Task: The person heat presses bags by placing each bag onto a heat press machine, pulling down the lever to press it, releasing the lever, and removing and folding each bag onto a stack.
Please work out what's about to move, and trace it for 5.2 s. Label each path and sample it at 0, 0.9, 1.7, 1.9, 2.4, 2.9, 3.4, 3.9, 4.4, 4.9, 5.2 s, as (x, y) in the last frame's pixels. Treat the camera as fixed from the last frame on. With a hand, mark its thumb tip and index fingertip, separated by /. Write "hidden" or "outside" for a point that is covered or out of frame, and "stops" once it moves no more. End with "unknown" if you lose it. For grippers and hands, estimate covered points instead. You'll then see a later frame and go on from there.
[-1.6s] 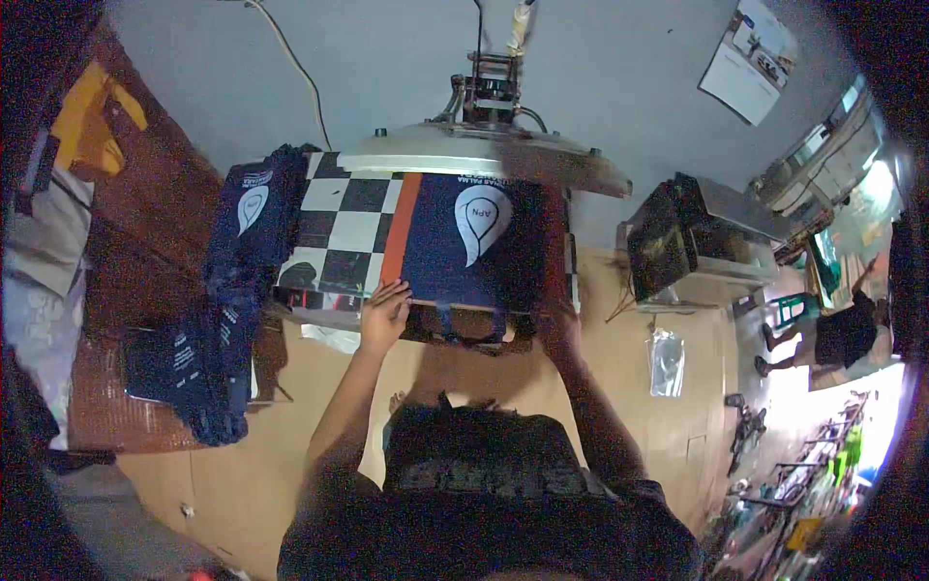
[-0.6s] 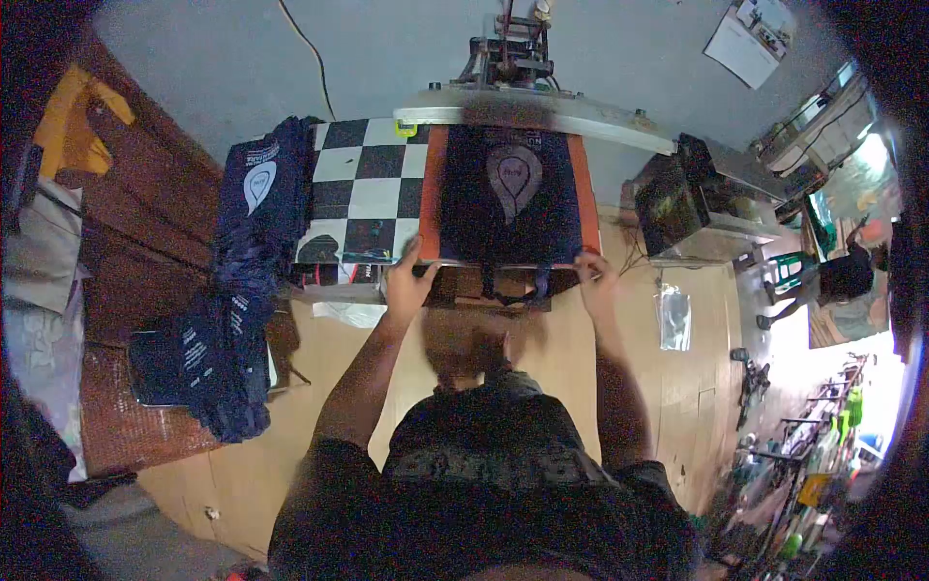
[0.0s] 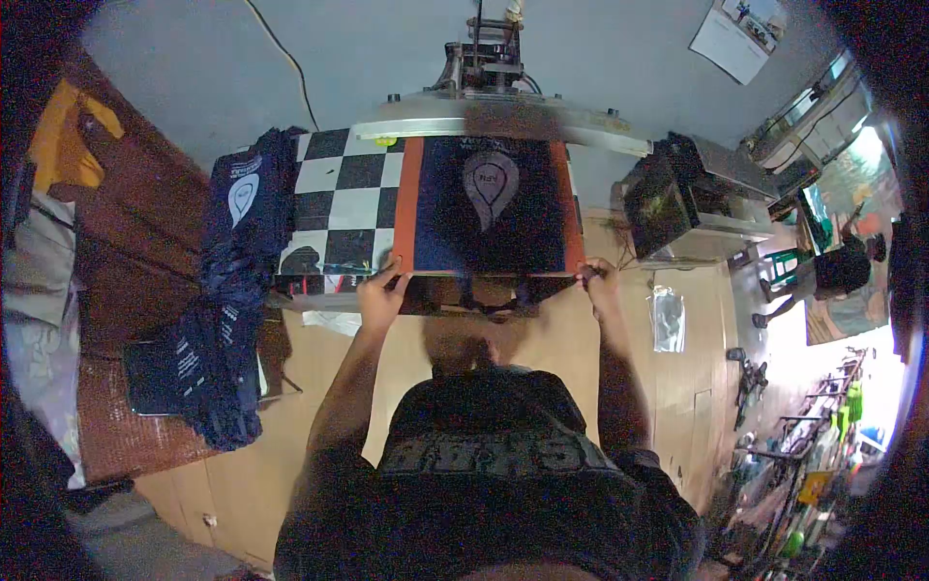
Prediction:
gray metal heat press upper platen: (496, 118) (496, 118) (496, 118) (496, 118) (496, 118) (496, 118) (496, 118) (496, 118) (510, 123) (503, 149) (494, 179)
left hand: (406, 275)/(398, 258) (391, 266)/(392, 266) (393, 265)/(394, 266) (393, 255)/(393, 246) (414, 270)/(419, 264) outside outside outside outside outside outside
right hand: (583, 267)/(583, 264) (580, 268)/(582, 261) (583, 271)/(584, 257) (576, 266)/(576, 251) (567, 273)/(562, 264) (597, 118)/(592, 102) outside outside outside outside outside

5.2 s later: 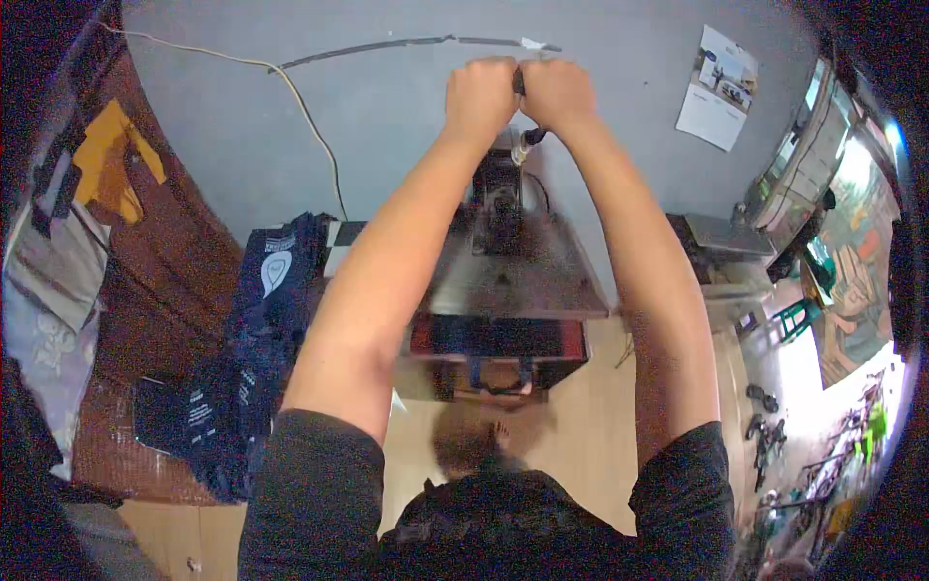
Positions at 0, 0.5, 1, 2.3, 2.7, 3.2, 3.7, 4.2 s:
heat press lever with black grip: (518, 83) (516, 178) (513, 260) (519, 258) (513, 287) (505, 307) stops
gray metal heat press upper platen: (501, 270) (509, 290) (499, 299) (495, 286) stops
left hand: (512, 89)/(510, 77) (508, 179)/(507, 167) (510, 265)/(511, 251) (457, 355)/(418, 315) (458, 358)/(419, 321) (452, 358)/(421, 324) (486, 321)/(491, 304) (494, 322)/(486, 308)
right hand: (522, 92)/(531, 83) (521, 185)/(531, 169) (518, 262)/(527, 253) (527, 259)/(528, 256) (523, 292)/(521, 287) (513, 311)/(514, 297) (512, 306)/(514, 297) (509, 305)/(515, 295)

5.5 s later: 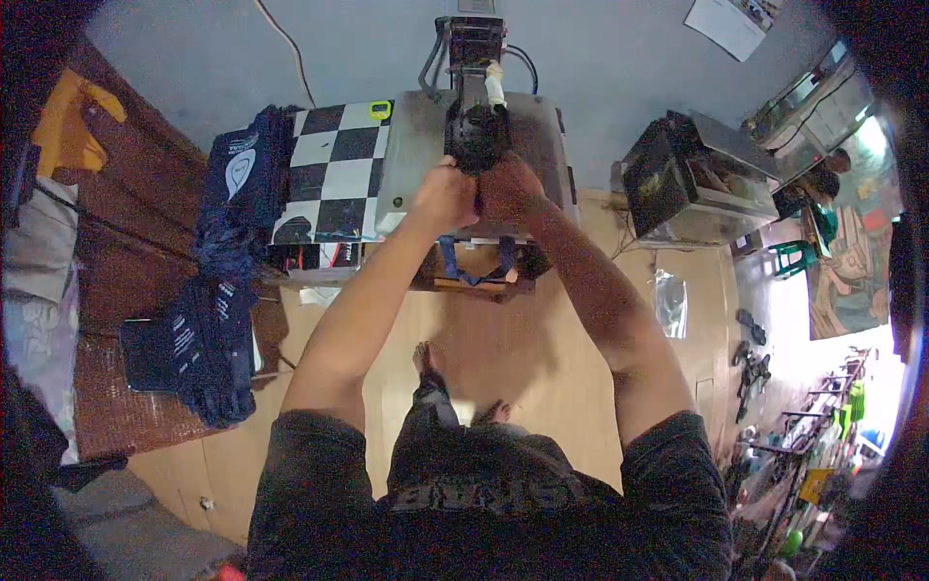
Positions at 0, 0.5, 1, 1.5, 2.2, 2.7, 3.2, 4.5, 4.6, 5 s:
heat press lever with black grip: (478, 195) (478, 191) (478, 194) (478, 192) (480, 193) (479, 194) (478, 193) (479, 193) (482, 192) (467, 179)
left hand: (471, 208)/(461, 203) (471, 212)/(460, 204) (472, 219)/(458, 205) (471, 220)/(454, 209) (469, 219)/(456, 203) (472, 221)/(455, 205) (467, 223)/(459, 204) (502, 118)/(476, 100) (492, 106)/(463, 94) (496, 105)/(461, 78)
right hand: (486, 201)/(491, 193) (482, 197)/(487, 190) (479, 200)/(485, 191) (480, 204)/(490, 194) (479, 195)/(486, 188) (483, 203)/(490, 191) (479, 198)/(487, 188) (486, 199)/(492, 188) (486, 200)/(491, 186) (456, 187)/(450, 168)

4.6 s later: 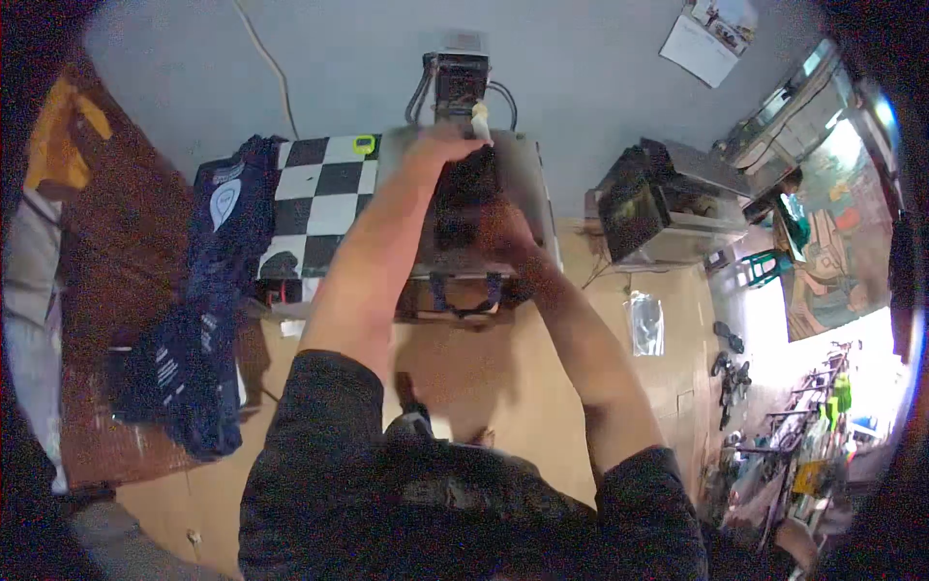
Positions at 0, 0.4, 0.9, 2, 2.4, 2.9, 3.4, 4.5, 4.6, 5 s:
heat press lever with black grip: (472, 232) (458, 218) (470, 234) (472, 229) (471, 234) (471, 228) (473, 225) (511, 44) (511, 40) (515, 2)
gray metal heat press upper platen: (464, 200) (464, 200) (464, 200) (464, 200) (464, 200) (464, 200) (464, 200) (477, 192) (476, 189) (476, 181)
left hand: (482, 148)/(453, 135) (484, 146)/(450, 117) (464, 135)/(444, 137) (471, 144)/(467, 160) (469, 146)/(471, 150) (517, 170)/(486, 144) (479, 239)/(472, 235) (515, 58)/(515, 53) (502, 50)/(501, 46) (520, 1)/(506, 3)
right hand: (476, 240)/(480, 226) (451, 231)/(445, 212) (465, 136)/(487, 152) (476, 141)/(466, 150) (467, 156)/(471, 160) (476, 145)/(464, 154) (482, 146)/(473, 152) (534, 6)/(519, 18) (533, 4)/(519, 13) outside

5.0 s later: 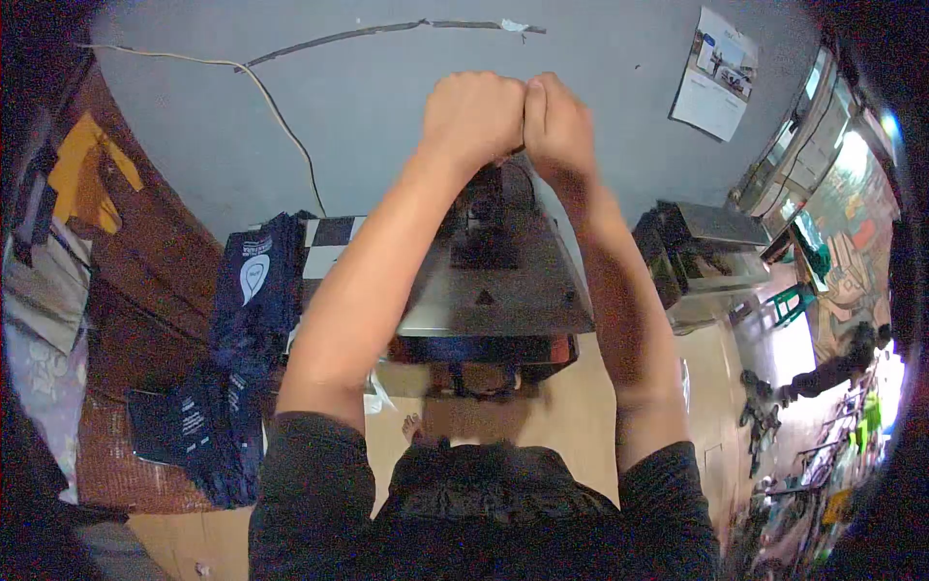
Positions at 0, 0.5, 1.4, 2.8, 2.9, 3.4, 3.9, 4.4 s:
heat press lever with black grip: (507, 116) (507, 58) outside outside outside outside outside outside
gray metal heat press upper platen: (488, 280) (489, 268) (492, 240) (491, 219) stops
left hand: (513, 109)/(501, 110) (515, 55)/(496, 59) outside/(494, 2) outside outside (479, 10)/outside (470, 27)/(462, 22) (542, 231)/(541, 176)
right hand: (530, 87)/(529, 93) (531, 38)/(532, 49) outside outside outside outside (481, 21)/(485, 3) (555, 226)/(555, 149)

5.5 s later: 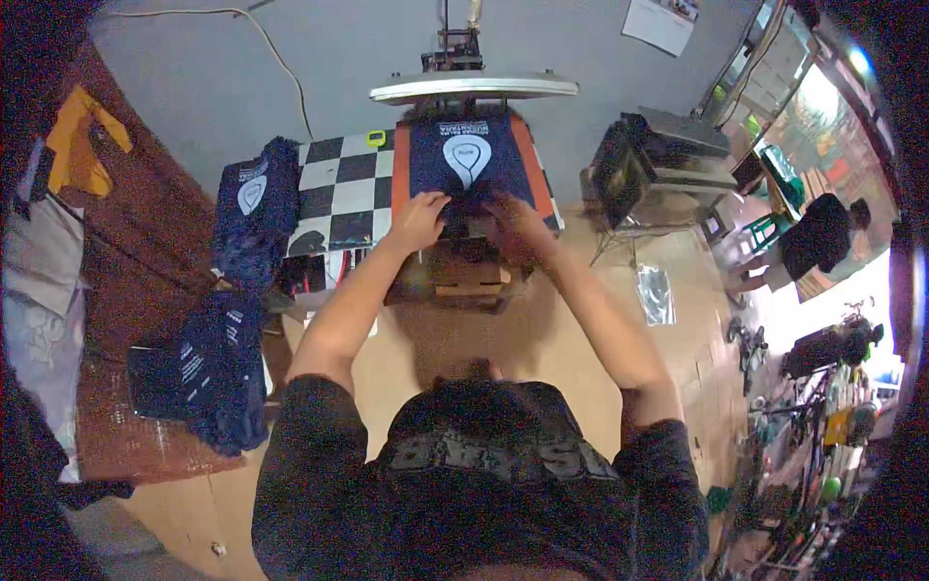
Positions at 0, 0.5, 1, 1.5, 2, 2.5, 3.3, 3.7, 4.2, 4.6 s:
navy tote bag with white logo: (467, 168) (471, 165) (472, 174) (473, 202) (469, 221) (466, 213) (466, 226) (468, 231) (454, 249) (389, 276)
left hand: (442, 220)/(448, 202) (445, 220)/(448, 212) (459, 239)/(465, 227) (431, 231)/(430, 232) (431, 252)/(424, 237) (424, 254)/(424, 221) (423, 245)/(419, 220) (420, 253)/(414, 228) (407, 281)/(400, 253) (342, 313)/(329, 286)
right hand: (487, 237)/(486, 205) (490, 239)/(486, 209) (483, 228)/(479, 192) (483, 269)/(471, 239) (523, 236)/(528, 204) (525, 240)/(525, 223) (529, 234)/(528, 218) (527, 237)/(524, 225) (500, 230)/(493, 221) (429, 240)/(423, 226)

